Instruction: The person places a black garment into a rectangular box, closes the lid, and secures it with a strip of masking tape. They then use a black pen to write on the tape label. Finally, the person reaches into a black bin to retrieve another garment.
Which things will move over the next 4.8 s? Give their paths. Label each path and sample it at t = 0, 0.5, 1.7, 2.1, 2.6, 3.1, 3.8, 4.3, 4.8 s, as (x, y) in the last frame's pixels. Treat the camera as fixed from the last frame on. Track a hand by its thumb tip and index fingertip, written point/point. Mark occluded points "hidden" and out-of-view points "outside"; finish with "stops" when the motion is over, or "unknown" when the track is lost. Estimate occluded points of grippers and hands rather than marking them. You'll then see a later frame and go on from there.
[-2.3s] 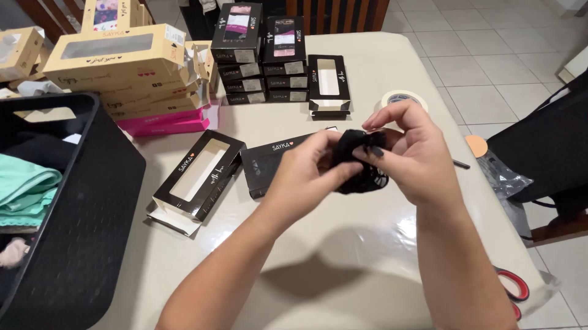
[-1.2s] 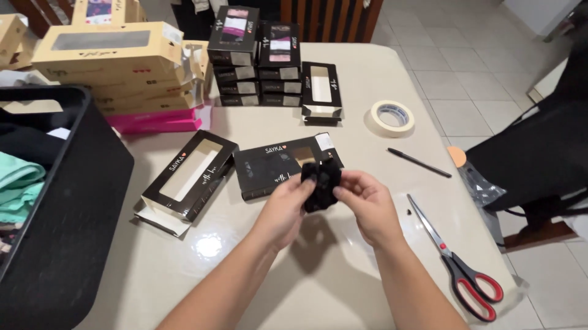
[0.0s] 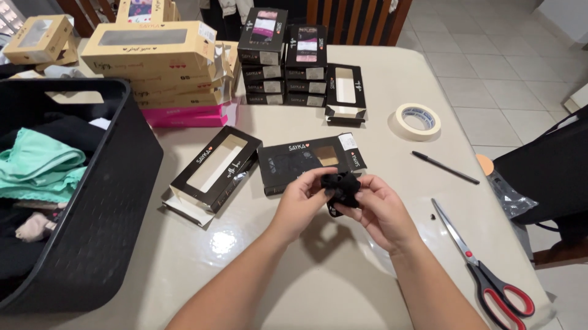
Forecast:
black rolled garment: (341, 191) (339, 202) (419, 159) (404, 160) (400, 161) (373, 173) (505, 172) (361, 194) (359, 224)
black SAYKA window box with dark contents: (308, 163) (308, 163) (324, 165) (328, 166) (327, 195) (330, 225) (342, 215) (320, 225) (323, 239)
left hand: (335, 192)/(336, 169) (336, 199)/(339, 185) (319, 196)/(298, 147) (320, 190)/(305, 146) (320, 223)/(301, 172) (313, 184)/(297, 167) (342, 237)/(344, 241) (329, 210)/(336, 228) (326, 231)/(339, 245)
right hand: (355, 190)/(353, 184) (351, 194)/(351, 200) (432, 153)/(429, 158) (416, 155)/(414, 160) (412, 151)/(409, 158) (386, 163)/(381, 169) (537, 182)/(500, 139) (388, 191)/(396, 191) (378, 221)/(370, 223)

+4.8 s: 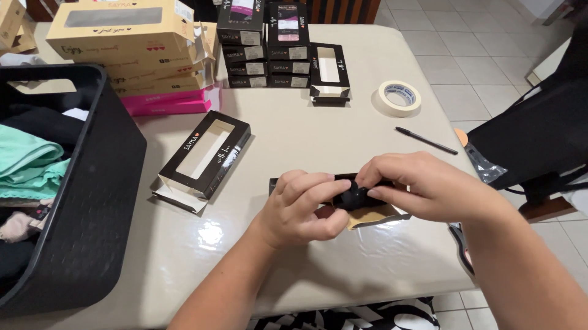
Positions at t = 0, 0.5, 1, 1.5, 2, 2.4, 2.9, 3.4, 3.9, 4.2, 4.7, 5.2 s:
black SAYKA window box with dark contents: (342, 197) (340, 200) (341, 199) (362, 162) (348, 159) (348, 174) (347, 209) (345, 214) (346, 217) stops
left hand: (326, 203)/(339, 215) (344, 215)/(349, 223) (348, 205)/(348, 212) (314, 160)/(319, 144) (306, 151)/(306, 142) (333, 165)/(322, 125) (332, 166)/(333, 158) (325, 167)/(317, 147) (329, 169)/(323, 149) (330, 167)/(329, 154) (330, 167)/(328, 155) (327, 164)/(324, 156)
right hand: (373, 191)/(365, 194) (376, 198)/(365, 192) (371, 211)/(352, 197) (414, 146)/(390, 141) (429, 128)/(413, 121) (371, 138)/(369, 132) (376, 152)/(391, 129) (367, 151)/(356, 159) (368, 153)/(358, 151) (368, 153)/(359, 156) (368, 152)/(358, 155) (354, 166)/(352, 156)

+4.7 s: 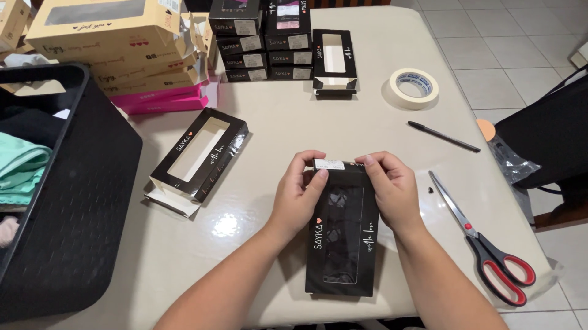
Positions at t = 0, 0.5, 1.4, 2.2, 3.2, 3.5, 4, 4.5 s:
black SAYKA window box with dark contents: (341, 230) (340, 231) (357, 229) (361, 228) (358, 247) (362, 242) (363, 239) (362, 244)
left hand: (324, 173)/(323, 158) (321, 169)/(319, 159) (327, 177)/(331, 157) (324, 179)/(328, 147) (342, 214)/(323, 183) (342, 203)/(332, 169) (343, 204)/(330, 179) (340, 207)/(329, 174)
right hand: (368, 155)/(357, 158) (352, 171)/(351, 159) (381, 154)/(368, 155) (390, 153)/(373, 157) (373, 164)/(356, 167) (378, 157)/(361, 161) (377, 160)/(365, 160) (374, 160)/(362, 167)

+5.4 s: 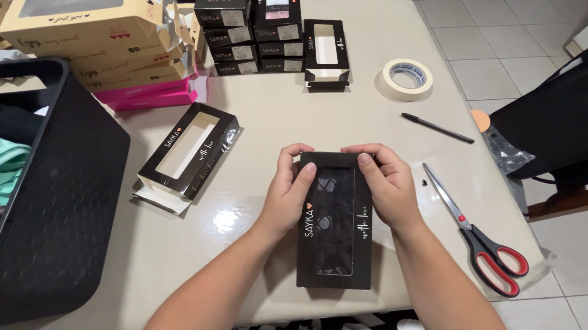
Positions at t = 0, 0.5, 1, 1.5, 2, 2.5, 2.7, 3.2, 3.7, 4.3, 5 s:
black SAYKA window box with dark contents: (334, 220) (327, 214) (362, 139) (338, 131) (326, 124) (337, 145) (337, 141) (311, 169) (303, 175) (298, 177) (287, 174)
roll of masking tape: (407, 79) (407, 79) (407, 79) (407, 79) (407, 79) (407, 79) (407, 79) (407, 79) (400, 79) (372, 68) (335, 157)
left hand: (308, 166)/(311, 154) (295, 156)/(303, 145) (306, 166)/(305, 145) (301, 162)/(283, 128) (274, 142)/(269, 125) (281, 142)/(297, 149) (279, 143)/(291, 148) (277, 171)/(258, 150) (275, 175)/(256, 178) (281, 154)/(262, 149) (306, 169)/(294, 141)
right hand: (362, 152)/(349, 148) (362, 153)/(353, 140) (424, 130)/(425, 130) (377, 146)/(376, 125) (373, 145)/(392, 113) (359, 205)/(394, 142) (366, 190)/(392, 138) (362, 156)/(366, 166) (360, 95)/(382, 66) (362, 108)/(376, 88) (353, 183)/(357, 160)

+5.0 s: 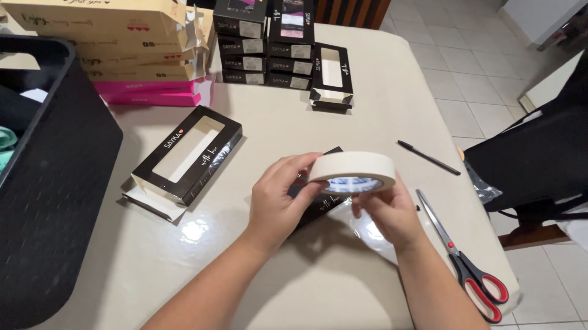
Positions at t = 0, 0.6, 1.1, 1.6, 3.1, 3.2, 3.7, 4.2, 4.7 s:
roll of masking tape: (352, 173) (350, 190) (363, 194) (338, 202) (340, 203) (334, 201) (300, 174) (292, 175) (293, 182)
strip of masking tape: hidden hidden hidden hidden (378, 188) (372, 191) (350, 190) (349, 190) (337, 195)
left hand: (325, 182)/(316, 153) (329, 192)/(329, 163) (337, 201)/(339, 187) (303, 174)/(303, 179) (353, 216)/(343, 200) (351, 215)/(333, 192) (329, 193)/(309, 190) (325, 186)/(298, 177) (325, 195)/(319, 189)
right hand: (360, 200)/(365, 178) (380, 182)/(370, 165) (396, 174)/(379, 158) (362, 187)/(353, 166) (389, 184)/(396, 188) (375, 188)/(388, 190) (364, 192)/(368, 193) (375, 191)/(378, 193) (340, 198)/(347, 172)

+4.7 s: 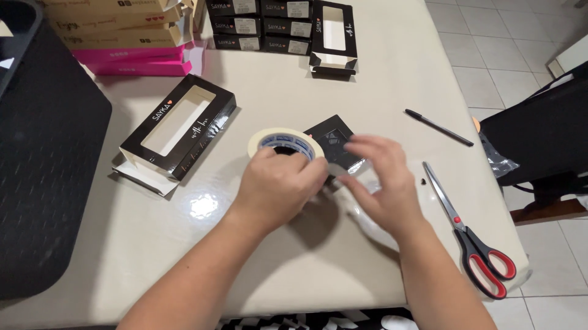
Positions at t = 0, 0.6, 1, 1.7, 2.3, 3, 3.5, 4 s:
black SAYKA window box with dark contents: (311, 159) (311, 159) (311, 159) (311, 159) (311, 159) (311, 159) (328, 162) (358, 160)
roll of masking tape: (286, 157) (296, 158) (297, 161) (307, 168) (255, 107) (267, 119) (259, 124) (259, 124)
strip of masking tape: (336, 171) (337, 173) (338, 179) (341, 180) (365, 173) (376, 171) (388, 164) (346, 185)
left hand: (324, 170)/(317, 165) (327, 174)/(319, 168) (324, 175)/(312, 182) (331, 180)/(318, 188) (283, 137)/(273, 121) (283, 147)/(279, 127) (309, 202)/(319, 155) (318, 158)/(324, 144)
right hand: (340, 174)/(347, 145) (343, 171)/(338, 167) (337, 178)/(334, 174) (343, 178)/(342, 183) (372, 170)/(364, 176) (389, 155)/(380, 157) (398, 156)/(409, 134) (354, 175)/(356, 172)

